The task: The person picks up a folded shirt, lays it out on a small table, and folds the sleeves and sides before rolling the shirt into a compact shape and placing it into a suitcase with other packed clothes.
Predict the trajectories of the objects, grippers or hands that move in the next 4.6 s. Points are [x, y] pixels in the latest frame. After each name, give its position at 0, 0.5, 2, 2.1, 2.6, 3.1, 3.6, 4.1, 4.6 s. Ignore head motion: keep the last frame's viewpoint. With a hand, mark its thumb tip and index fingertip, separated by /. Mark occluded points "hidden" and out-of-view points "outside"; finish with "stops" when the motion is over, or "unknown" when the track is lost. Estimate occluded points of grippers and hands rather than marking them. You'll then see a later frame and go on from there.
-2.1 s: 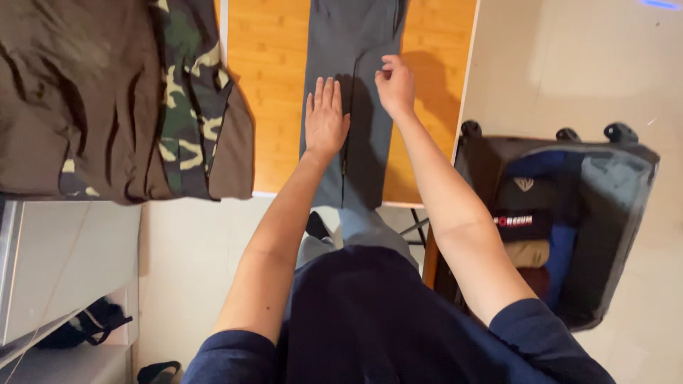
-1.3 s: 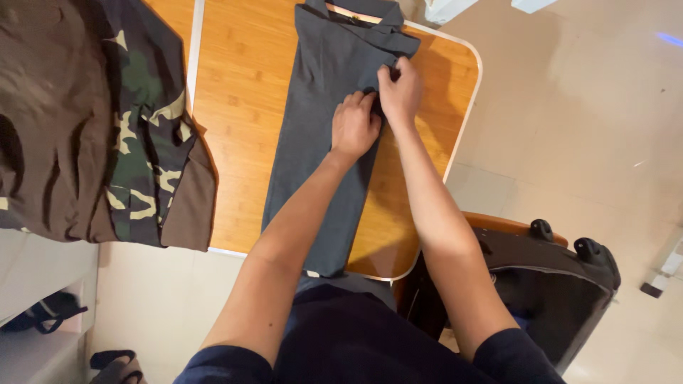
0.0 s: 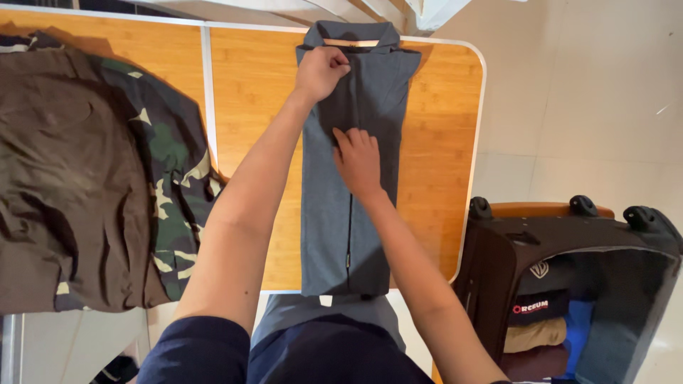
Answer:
gray polo shirt: [350, 162] [351, 159] [360, 170] [360, 170] [360, 170] [360, 170] [360, 170] [366, 198] [370, 185]
left hand: [347, 67]/[344, 62] [359, 72]/[353, 62] [345, 125]/[328, 87] [345, 125]/[327, 87] [357, 187]/[350, 156] [355, 226]/[352, 199] [348, 252]/[345, 229] [333, 269]/[326, 261] [335, 249]/[323, 245]
right hand: [338, 149]/[335, 130] [336, 147]/[335, 124] [366, 121]/[388, 89] [366, 121]/[385, 89] [362, 186]/[378, 158] [366, 220]/[373, 195] [366, 248]/[367, 225] [377, 266]/[379, 257] [392, 244]/[399, 244]

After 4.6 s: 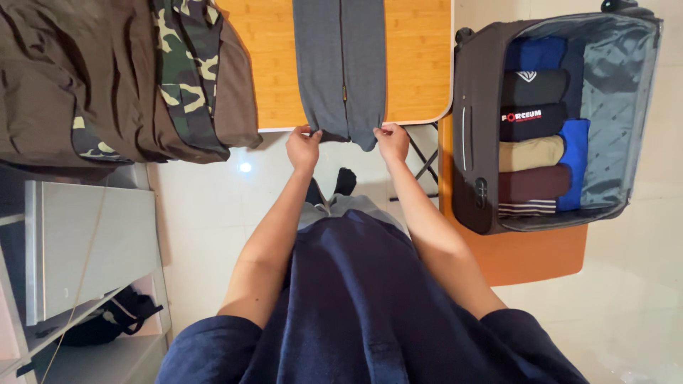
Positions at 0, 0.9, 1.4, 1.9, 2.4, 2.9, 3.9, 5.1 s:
gray polo shirt: [341, 37] [340, 51] [338, 54] [334, 56] [333, 44] [332, 42] [335, 40] [332, 33]
left hand: [319, 132]/[308, 131] [315, 151]/[303, 138] [304, 161]/[316, 151] [312, 152]/[307, 145] [300, 114]/[295, 121] [302, 108]/[294, 110] [299, 113]/[291, 108] [302, 122]/[300, 116]
right hand: [376, 129]/[383, 130] [372, 145]/[387, 132] [385, 153]/[371, 142] [375, 147]/[376, 140] [369, 113]/[380, 117] [373, 109]/[382, 121] [373, 113]/[388, 110] [370, 121]/[365, 113]

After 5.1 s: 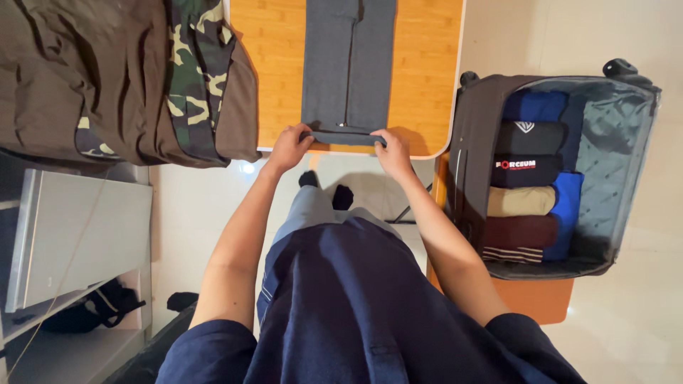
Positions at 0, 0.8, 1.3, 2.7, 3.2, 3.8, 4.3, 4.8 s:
gray polo shirt: [348, 60] [346, 51] [347, 50] [347, 38] [347, 39] stops
left hand: [311, 139]/[310, 133] [308, 136]/[313, 125] [310, 147]/[317, 129] [302, 112]/[293, 111] [309, 133]/[312, 113] [313, 114]/[306, 107] [308, 112]/[301, 98] [312, 127]/[316, 105]
right hand: [377, 144]/[373, 136] [374, 133]/[375, 130] [379, 152]/[371, 130] [381, 121]/[388, 119] [373, 139]/[369, 115] [382, 120]/[384, 110] [380, 113]/[392, 104] [376, 132]/[368, 106]

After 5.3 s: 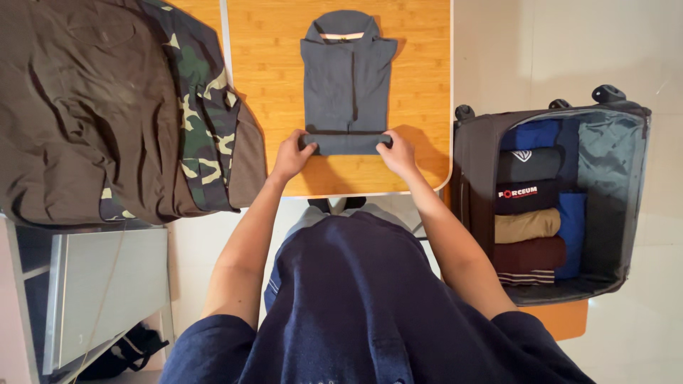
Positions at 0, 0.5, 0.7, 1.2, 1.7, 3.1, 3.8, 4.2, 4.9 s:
gray polo shirt: [347, 91] [345, 92] [345, 92] [346, 94] [345, 104] [344, 121] [345, 117] [347, 119] [342, 140]
left hand: [315, 146]/[307, 135] [311, 147]/[310, 138] [313, 155]/[317, 141] [313, 150]/[314, 131] [312, 137]/[299, 127] [316, 143]/[307, 132] [322, 145]/[331, 123] [321, 142]/[329, 115] [329, 151]/[329, 137]
right hand: [380, 145]/[383, 135] [381, 145]/[383, 135] [379, 152]/[370, 136] [377, 148]/[376, 128] [375, 137]/[388, 129] [377, 143]/[382, 133] [371, 144]/[367, 126] [373, 144]/[367, 121] [358, 164]/[353, 133]

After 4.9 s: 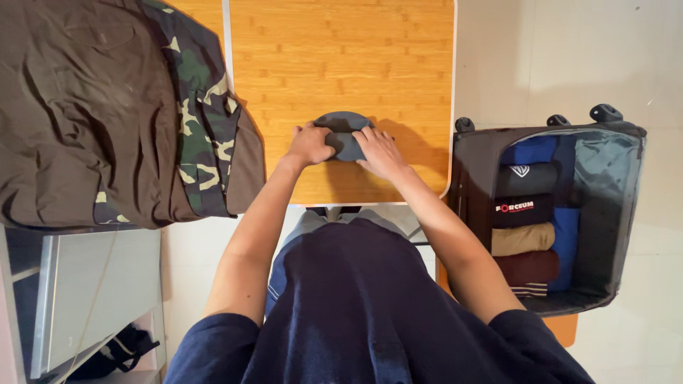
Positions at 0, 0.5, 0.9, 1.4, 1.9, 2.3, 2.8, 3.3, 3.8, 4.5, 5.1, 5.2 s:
gray polo shirt: [344, 140] [343, 136] [343, 134] [346, 140] [360, 130] [372, 133] [395, 116] [440, 123] [450, 133] [437, 149] [458, 133] [460, 132]
left hand: [331, 151]/[331, 137] [327, 140]/[323, 121] [328, 129]/[313, 111] [320, 117]/[305, 116] [337, 110]/[345, 107] [363, 109]/[372, 114] [391, 89]/[399, 85] [442, 97]/[448, 88] [463, 116]/[464, 100] [462, 136]/[453, 134] [476, 114]/[478, 110] [479, 109]/[480, 105]
right hand: [360, 165]/[355, 134] [357, 157]/[361, 134] [346, 159]/[357, 118] [346, 160]/[353, 136] [355, 144]/[354, 137] [377, 133]/[373, 128] [418, 118]/[403, 110] [459, 124]/[458, 116] [466, 132]/[466, 127] [455, 147]/[448, 148] [451, 164]/[451, 154] [454, 165]/[456, 156]

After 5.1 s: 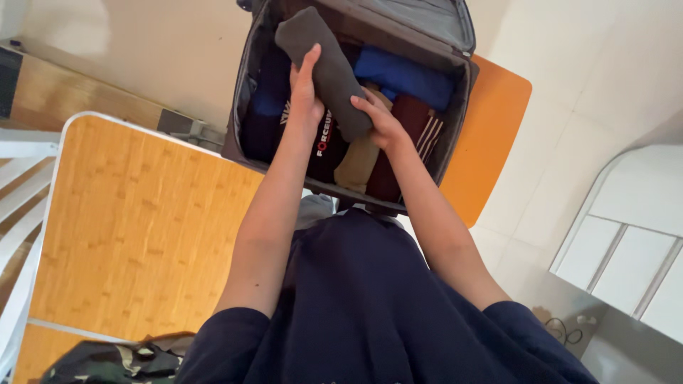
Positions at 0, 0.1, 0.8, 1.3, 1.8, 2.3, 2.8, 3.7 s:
gray polo shirt: [327, 74] [327, 71] [340, 54] [335, 59] [334, 62] [327, 65] stops
left hand: [314, 49]/[312, 40] [308, 44]/[308, 36] [302, 41]/[290, 36] [308, 54]/[292, 48] [323, 58]/[324, 34] [330, 74]/[316, 38] [332, 78]/[316, 40] [318, 101]/[299, 67]
right hand: [355, 98]/[348, 87] [357, 95]/[352, 84] [374, 66]/[383, 60] [366, 77]/[381, 73] [353, 73]/[363, 56] [330, 91]/[348, 55] [328, 96]/[347, 59] [322, 101]/[326, 65]

